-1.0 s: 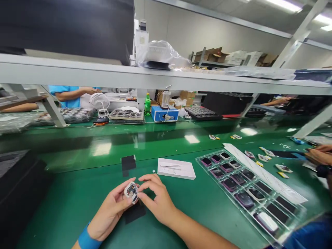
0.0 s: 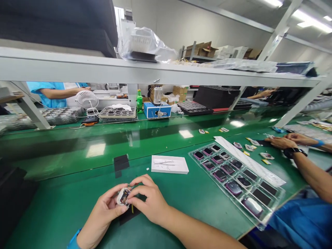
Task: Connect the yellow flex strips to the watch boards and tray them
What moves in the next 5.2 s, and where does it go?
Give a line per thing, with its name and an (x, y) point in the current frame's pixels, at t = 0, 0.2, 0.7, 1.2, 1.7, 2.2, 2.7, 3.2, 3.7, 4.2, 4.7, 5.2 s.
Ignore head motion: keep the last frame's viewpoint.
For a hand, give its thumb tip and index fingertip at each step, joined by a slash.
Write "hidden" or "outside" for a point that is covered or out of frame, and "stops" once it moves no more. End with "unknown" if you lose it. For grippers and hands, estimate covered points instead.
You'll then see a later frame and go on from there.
silver watch case with yellow flex strip: (123, 196) (124, 196) (121, 192) (123, 194) (126, 195) (125, 194) (119, 194) (128, 201) (131, 204) stops
left hand: (129, 203)/(127, 185) (129, 203)/(127, 185) (122, 193)/(123, 178) (124, 197)/(125, 182) (129, 200)/(127, 184) (127, 198)/(126, 182) (119, 199)/(121, 183) (129, 202)/(133, 187) (128, 197)/(138, 190) (129, 196)/(138, 189) (130, 196)/(138, 190) (135, 199)/(140, 192)
right hand: (128, 201)/(127, 200) (129, 201)/(129, 199) (151, 166)/(152, 169) (151, 166)/(149, 166) (136, 190)/(134, 194) (132, 192)/(133, 187) (134, 199)/(132, 192) (133, 195)/(130, 192) stops

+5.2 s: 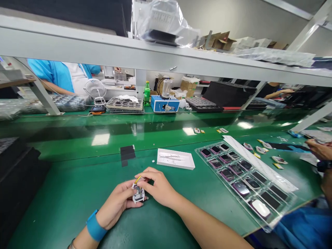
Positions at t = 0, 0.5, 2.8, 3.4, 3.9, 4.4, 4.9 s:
silver watch case with yellow flex strip: (139, 193) (137, 195) (129, 185) (130, 193) stops
left hand: (141, 187)/(146, 182) (143, 187)/(146, 184) (131, 180)/(131, 174) (138, 183)/(140, 178) stops
right hand: (140, 183)/(134, 182) (137, 184)/(133, 182) (137, 186)/(139, 186) (133, 191)/(138, 185) stops

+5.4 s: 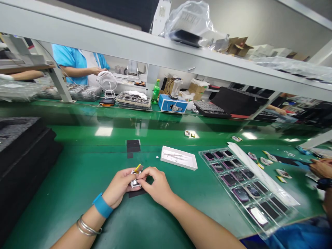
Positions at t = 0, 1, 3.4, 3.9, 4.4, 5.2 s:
silver watch case with yellow flex strip: (187, 133) (187, 133) (187, 133) (176, 133) (148, 157) (135, 175)
right hand: (140, 180)/(139, 179) (141, 174)/(139, 174) (183, 126)/(182, 123) (174, 133)/(176, 131) (152, 166)/(149, 151) (139, 179)/(139, 178)

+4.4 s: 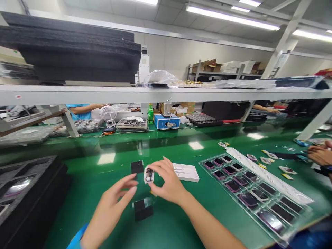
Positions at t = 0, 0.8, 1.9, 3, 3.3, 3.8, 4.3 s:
silver watch case with yellow flex strip: (149, 175) (140, 190) (141, 188) (137, 185) (145, 192) stops
left hand: (138, 189)/(139, 178) (141, 199)/(142, 185) (143, 193)/(142, 181) (136, 188)/(137, 179) (144, 196)/(146, 185) (145, 191)/(150, 186) (145, 190)/(149, 187)
right hand: (153, 182)/(148, 169) (144, 197)/(143, 197) (148, 188)/(146, 191) (149, 189)/(146, 184) (148, 189)/(144, 187) stops

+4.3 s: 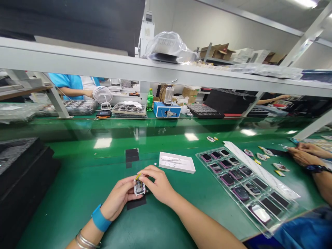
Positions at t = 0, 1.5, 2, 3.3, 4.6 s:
silver watch case with yellow flex strip: (140, 186) (127, 184) (128, 185) (133, 188) (136, 183)
left hand: (139, 180)/(144, 177) (131, 177)/(132, 176) (133, 177)/(134, 177) (139, 181)/(141, 179) (137, 182)/(141, 174)
right hand: (141, 177)/(136, 175) (137, 188)/(136, 190) (138, 184)/(138, 186) (136, 184)/(138, 173) (136, 189)/(135, 172)

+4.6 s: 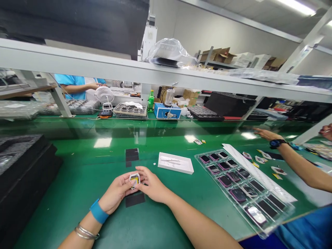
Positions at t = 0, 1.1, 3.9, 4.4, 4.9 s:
silver watch case with yellow flex strip: (198, 142) (198, 142) hidden hidden (151, 178)
right hand: (135, 187)/(134, 171) (138, 177)/(137, 174) unknown

